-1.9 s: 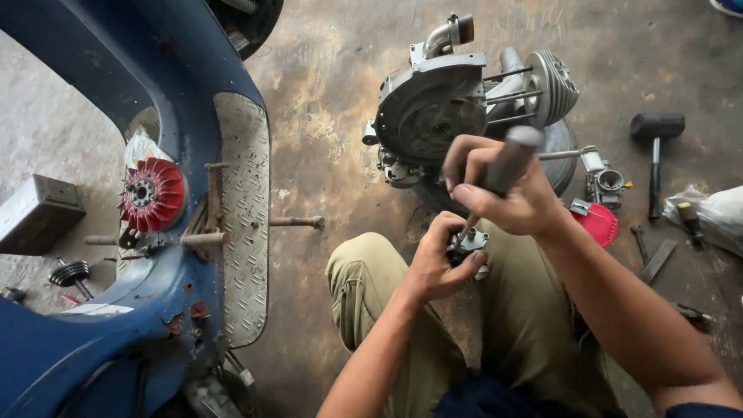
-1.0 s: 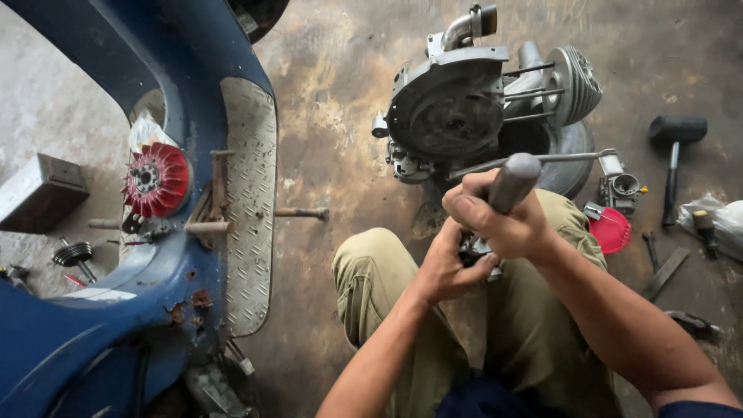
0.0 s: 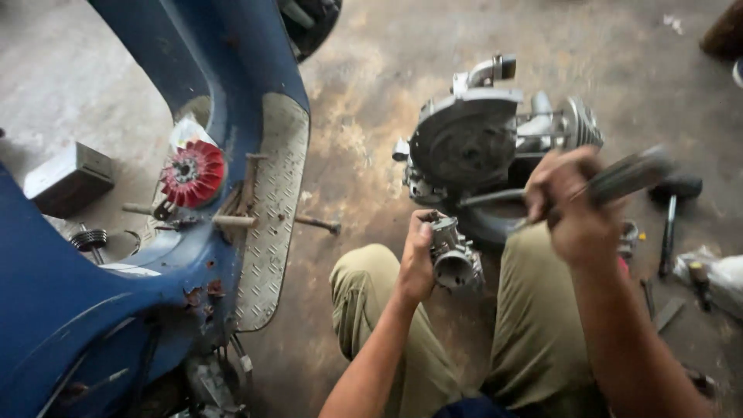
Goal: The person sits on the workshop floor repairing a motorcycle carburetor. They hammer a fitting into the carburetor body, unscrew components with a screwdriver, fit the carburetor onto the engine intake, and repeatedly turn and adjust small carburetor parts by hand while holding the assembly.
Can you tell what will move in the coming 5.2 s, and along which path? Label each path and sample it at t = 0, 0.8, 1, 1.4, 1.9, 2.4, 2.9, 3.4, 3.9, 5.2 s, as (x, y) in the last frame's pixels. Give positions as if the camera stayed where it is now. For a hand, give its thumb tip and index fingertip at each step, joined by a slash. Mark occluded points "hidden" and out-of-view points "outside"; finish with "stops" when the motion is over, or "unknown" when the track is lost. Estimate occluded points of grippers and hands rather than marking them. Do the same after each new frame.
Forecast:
silver metal carburetor: (454, 254) (499, 219) (551, 197) (646, 168) (662, 153) (616, 165) (539, 187) (478, 207) (471, 275) (436, 241)
dark-handled screwdriver: (586, 193) (569, 201) (640, 180) outside (707, 226) (670, 222) (585, 244) (535, 243) (669, 291) (467, 263)
left hand: (427, 227)/(440, 218) (453, 182)/(479, 157) (504, 146)/(532, 124) (603, 90)/(642, 64) (595, 70)/(637, 37) (552, 103)/(584, 66) (528, 176)/(534, 133) (497, 215)/(461, 173) (480, 294)/(469, 261) (415, 216)/(430, 214)
right hand: (557, 173)/(551, 180) (528, 186)/(524, 179) (589, 166)/(590, 150) (732, 131)/(738, 115) (679, 192)/(654, 216) (622, 194)/(626, 219) (504, 231)/(571, 188) (489, 259)/(537, 197) (705, 274)/(680, 272) (445, 276)/(464, 258)

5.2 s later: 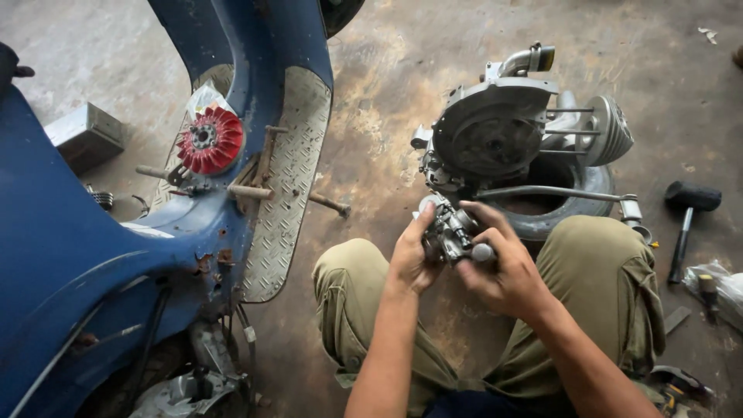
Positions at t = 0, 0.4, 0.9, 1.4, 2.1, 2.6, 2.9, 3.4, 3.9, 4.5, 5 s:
silver metal carburetor: (447, 230) (418, 207) (418, 203) (419, 206) (429, 210) (443, 226) (445, 226) (446, 227) (442, 230) (460, 228) (473, 251)
dark-handled screwdriver: (478, 253) (516, 254) (494, 255) (489, 253) (520, 225) (476, 239) (471, 248) (474, 253) (477, 245) (522, 170) (518, 184)
left hand: (428, 204)/(442, 205) (389, 187)/(399, 189) (395, 180)/(401, 184) (395, 182)/(401, 185) (404, 190)/(424, 188) (416, 202)/(451, 205) (417, 204)/(455, 208) (418, 207)/(452, 210) (415, 217)/(448, 211) (414, 231)/(427, 224) (440, 224)/(454, 212)
right hand: (454, 264)/(475, 249) (534, 255)/(545, 245) (522, 285)/(504, 247) (519, 272)/(496, 243) (536, 263)/(537, 227) (450, 249)/(459, 230) (453, 248)/(459, 229) (453, 257)/(463, 237) (454, 260)/(467, 243) (474, 212)/(485, 200) (487, 231)/(488, 215)

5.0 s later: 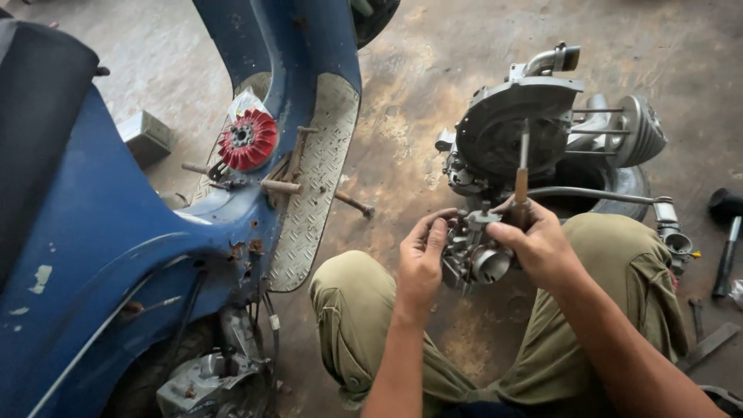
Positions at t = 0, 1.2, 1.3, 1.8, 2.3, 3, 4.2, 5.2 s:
dark-handled screwdriver: (521, 183) (500, 188) (496, 191) (490, 187) (486, 177) (503, 181) (506, 181) (511, 179)
left hand: (443, 219)/(457, 209) (450, 222)/(453, 223) (450, 224)/(454, 223) (443, 226)/(436, 210) (434, 276)/(418, 207) (413, 240)/(445, 212) (443, 232)/(446, 224) (448, 229)/(450, 228)
right hand: (491, 229)/(494, 215) (473, 235)/(474, 223) (472, 235)/(473, 224) (478, 232)/(476, 221) (479, 216)/(476, 214) (471, 226)/(476, 217) (471, 230)/(477, 216) (479, 228)/(485, 213)

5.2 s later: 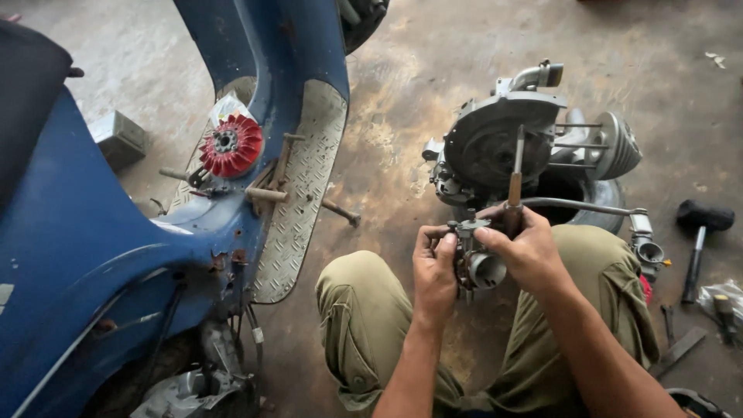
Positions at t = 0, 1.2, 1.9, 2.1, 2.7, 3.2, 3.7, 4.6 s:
silver metal carburetor: (477, 255) (435, 136) (443, 165) (448, 165) (457, 162) (487, 163) (509, 149) (524, 134)
dark-handled screwdriver: (514, 187) hidden (464, 279) (463, 275) (472, 269) stops
left hand: (448, 236)/(450, 235) (423, 99)/(423, 102) (438, 138)/(427, 158) (436, 138)/(431, 154) (451, 136)/(451, 140) (460, 163)/(471, 143) (481, 154)/(489, 132) (509, 142)/(505, 133)
right hand: (479, 236)/(484, 220) (426, 173)/(435, 167) (466, 299)/(470, 282) (460, 292)/(466, 277) (497, 168)/(487, 156) (476, 181)/(500, 148) (497, 184)/(528, 119) (495, 169)/(545, 131)

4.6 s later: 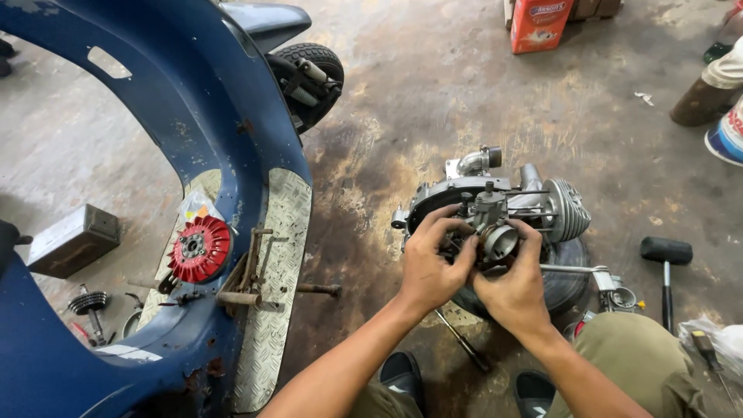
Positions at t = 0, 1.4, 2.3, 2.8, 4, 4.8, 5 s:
silver metal carburetor: (489, 228) (488, 229) (467, 229) stops
left hand: (475, 241)/(469, 232) (469, 240)/(466, 232) (465, 251)/(449, 208) (484, 271)/(459, 218) (486, 268)/(461, 214) (465, 247)/(457, 211) (461, 241)/(455, 208)
right hand: (467, 259)/(510, 220) (467, 251)/(504, 220) (489, 260)/(513, 224) (494, 247)/(502, 244) (494, 246)/(499, 244) (495, 240)/(497, 236) (494, 241)/(494, 238)

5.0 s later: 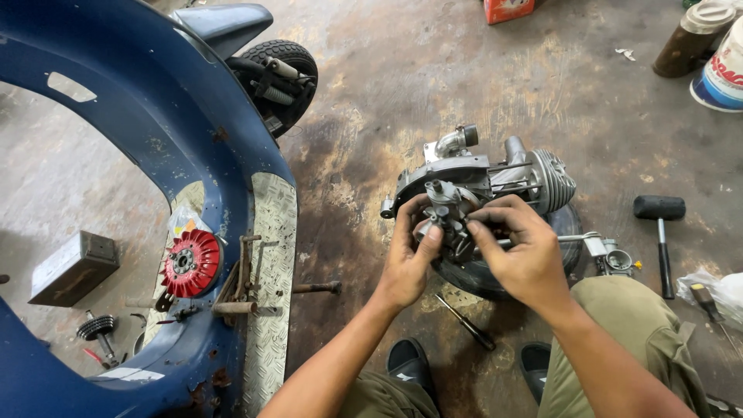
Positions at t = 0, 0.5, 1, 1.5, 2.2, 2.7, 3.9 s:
left hand: (439, 229)/(433, 195) (423, 219)/(432, 197) (443, 232)/(437, 196) (444, 235)/(435, 195) (463, 256)/(441, 195) (471, 258)/(443, 193) (464, 258)/(433, 212)

